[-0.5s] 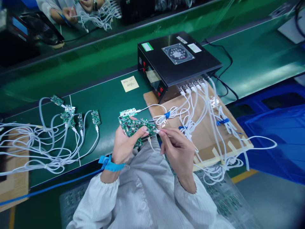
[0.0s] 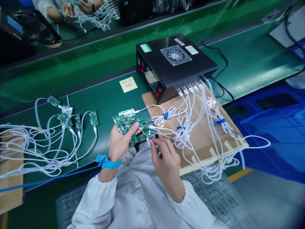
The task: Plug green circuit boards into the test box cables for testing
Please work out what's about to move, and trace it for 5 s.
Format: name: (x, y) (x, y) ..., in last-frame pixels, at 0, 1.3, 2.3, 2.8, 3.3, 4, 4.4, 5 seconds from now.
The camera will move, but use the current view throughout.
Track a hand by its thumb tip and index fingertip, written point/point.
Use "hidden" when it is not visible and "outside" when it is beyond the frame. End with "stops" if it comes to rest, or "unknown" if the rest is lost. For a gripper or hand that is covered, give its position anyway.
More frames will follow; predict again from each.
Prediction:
green circuit board: (145, 129) (146, 127) (140, 123) stops
green circuit board: (130, 125) (132, 137) (129, 135) (128, 136) (129, 135) (129, 131) stops
green circuit board: (122, 125) (120, 142) (116, 143) (115, 145) (115, 144) (118, 135) stops
green circuit board: (119, 123) (118, 141) (112, 141) (111, 142) (111, 140) (114, 131) (117, 131) (118, 131)
white test cable: (152, 145) (153, 145) (158, 153) (158, 153) (158, 153) hidden hidden hidden
left hand: (139, 122)/(132, 117) (133, 139)/(128, 136) (125, 136)/(120, 134) (123, 137)/(119, 136) (123, 137)/(120, 134) (120, 130)/(125, 126) (122, 131)/(128, 126) (125, 133)/(128, 127)
right hand: (151, 143)/(151, 140) (151, 144)/(149, 140) (170, 135)/(167, 140) (169, 133)/(166, 136) (174, 126)/(178, 125) (134, 133)/(131, 128) (133, 134)/(126, 131) (133, 134)/(127, 133)

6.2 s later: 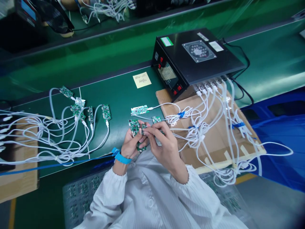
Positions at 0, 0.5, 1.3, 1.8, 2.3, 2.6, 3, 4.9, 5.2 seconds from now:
green circuit board: (157, 120) (157, 120) (161, 124) (158, 128) (159, 129) (158, 131) (157, 132) stops
green circuit board: (142, 128) (144, 135) (146, 126) stops
green circuit board: (136, 132) (123, 136) (126, 133) (128, 127) (128, 126) (130, 124) (127, 123) (124, 143) (188, 147)
green circuit board: (134, 127) (121, 132) (124, 132) (127, 125) (127, 124) (129, 123) (125, 121) (115, 140) (170, 145)
white test cable: hidden hidden (166, 144) (164, 148) (168, 150) (167, 151) (167, 153) (168, 155) (168, 155)
white test cable: hidden hidden hidden hidden hidden hidden hidden (198, 151) (222, 152)
left hand: (145, 129)/(143, 124) (131, 132)/(131, 128) (136, 132)/(134, 129) (139, 125)/(136, 121) (142, 126)/(136, 119) (142, 125)/(138, 117) (140, 124)/(134, 115) (135, 154)/(140, 145) (199, 157)/(188, 141)
right hand: (150, 132)/(142, 132) (153, 146)/(148, 138) (165, 143)/(164, 145) (163, 148)/(163, 148) (169, 153)/(165, 149) (167, 153)/(164, 150) (166, 155)/(163, 149) (188, 144)/(194, 140) (211, 149)/(211, 140)

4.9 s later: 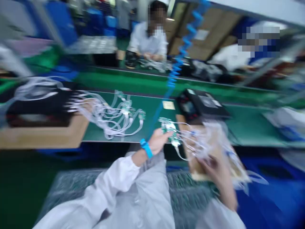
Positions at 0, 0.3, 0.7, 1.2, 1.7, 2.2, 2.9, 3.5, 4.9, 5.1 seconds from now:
green circuit board: (170, 128) (209, 142) (228, 142) (227, 141) (227, 141) (225, 143) (228, 147) (237, 153) (238, 156) (239, 157)
green circuit board: (165, 125) (195, 138) (211, 137) (210, 137) (210, 136) (209, 138) (217, 147) (222, 153) (226, 158) (227, 158)
white test cable: (206, 159) (219, 161) (231, 161) (221, 159) (219, 160) (218, 161) (215, 169) stops
grey test cable: hidden hidden hidden hidden hidden (247, 153) (248, 148) (251, 145) stops
left hand: (180, 132)/(178, 133) (213, 144)/(204, 142) (234, 146)/(215, 143) (229, 145)/(215, 144) (230, 144)/(214, 142) (227, 148)/(215, 145) (228, 153)/(227, 144) (229, 158)/(238, 151) (230, 160)/(246, 154) (231, 160)/(250, 154)
right hand: (199, 154)/(203, 154) (215, 158)/(215, 156) (234, 160)/(219, 163) (221, 159)/(211, 159) (221, 160)/(210, 160) (221, 161)/(215, 170) (248, 162)/(242, 152) (246, 157)/(246, 154) (248, 156)/(246, 155) (249, 157)/(246, 155)

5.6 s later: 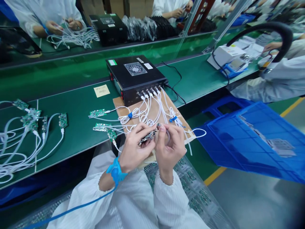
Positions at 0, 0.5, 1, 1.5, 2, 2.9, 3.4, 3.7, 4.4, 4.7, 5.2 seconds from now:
green circuit board: (151, 134) (158, 128) (158, 131) stops
green circuit board: (144, 139) (138, 127) (167, 121) (170, 122) (170, 116) (164, 110) (163, 110) (163, 110) (168, 114) stops
grey test cable: (160, 113) (168, 113) hidden hidden hidden hidden hidden hidden hidden hidden hidden
white test cable: hidden hidden (207, 143) (203, 140) (205, 138) (202, 129) (201, 131) (202, 134) (206, 135) (203, 135) (195, 139)
left hand: (153, 138)/(162, 125) (152, 126)/(148, 118) (183, 117)/(170, 115) (185, 117)/(174, 115) (180, 115)/(170, 110) (173, 110)/(162, 107) (171, 109)/(161, 106) (170, 110)/(162, 107) (178, 117)/(164, 113) (178, 118)/(165, 114) (176, 115)/(168, 109)
right hand: (162, 128)/(161, 126) (166, 128)/(165, 123) (194, 148)/(190, 141) (199, 148)/(185, 137) (195, 139)/(185, 136) (181, 124)/(176, 122) (180, 126)/(174, 123) (180, 128)/(174, 125) (181, 128)/(176, 126) (179, 128)/(173, 127) (229, 107)/(210, 114)

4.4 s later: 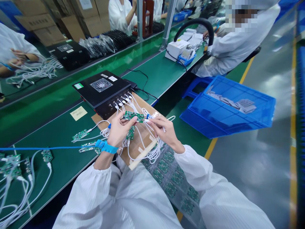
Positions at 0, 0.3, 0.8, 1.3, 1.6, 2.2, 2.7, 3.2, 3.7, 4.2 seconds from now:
green circuit board: (134, 117) (135, 118) (134, 117) (141, 114) (142, 116) (143, 116) (141, 116) (142, 115) (141, 115) (140, 118)
white test cable: (154, 125) (155, 125) (150, 130) stops
left hand: (140, 117)/(133, 117) (141, 117)/(134, 117) (141, 115)/(135, 112) (139, 112)/(141, 110) (142, 114)/(143, 111) (141, 114)/(143, 111) (141, 113)/(142, 108) (141, 113)/(142, 108) (140, 111)/(143, 109) (134, 114)/(132, 110)
right hand: (149, 124)/(146, 123) (149, 124)/(145, 124) (172, 97)/(166, 105) (144, 110)/(142, 108) (142, 112)/(141, 112) (144, 112)/(141, 114) (141, 113)/(139, 114) (141, 111)/(140, 112) (140, 111)/(138, 110) (146, 115)/(149, 115)

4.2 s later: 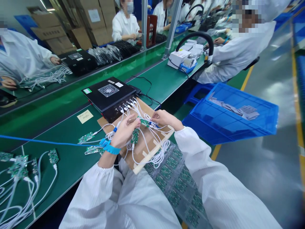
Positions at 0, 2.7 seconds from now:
left hand: (140, 118)/(137, 114) (76, 159)/(78, 157)
right hand: (150, 120)/(153, 120) outside

